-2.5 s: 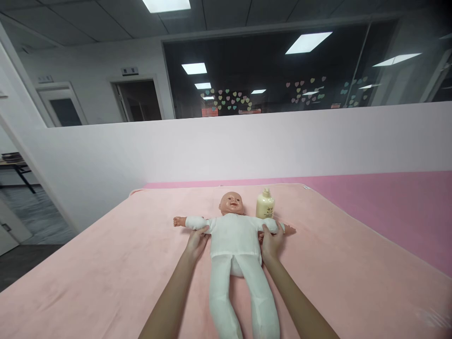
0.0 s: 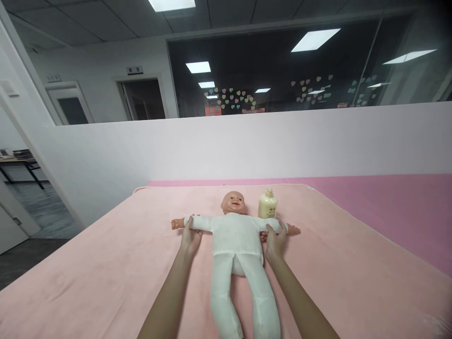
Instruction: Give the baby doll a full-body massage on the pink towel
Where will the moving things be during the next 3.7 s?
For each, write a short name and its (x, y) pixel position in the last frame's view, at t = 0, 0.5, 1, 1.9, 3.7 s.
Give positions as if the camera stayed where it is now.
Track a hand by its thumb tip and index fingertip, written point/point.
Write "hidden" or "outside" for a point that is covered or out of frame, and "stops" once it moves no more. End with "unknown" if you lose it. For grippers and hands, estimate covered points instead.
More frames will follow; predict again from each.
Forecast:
right hand: (267, 223)/(280, 220) (284, 221)/(294, 223) (283, 221)/(299, 220) (278, 221)/(287, 213) (279, 220)/(284, 215)

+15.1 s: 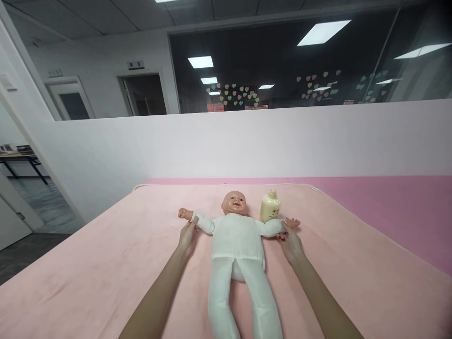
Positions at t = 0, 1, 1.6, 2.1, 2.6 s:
left hand: (198, 218)/(199, 219) (198, 218)/(196, 225) (200, 220)/(197, 223) (200, 220)/(197, 227) (188, 216)/(200, 220)

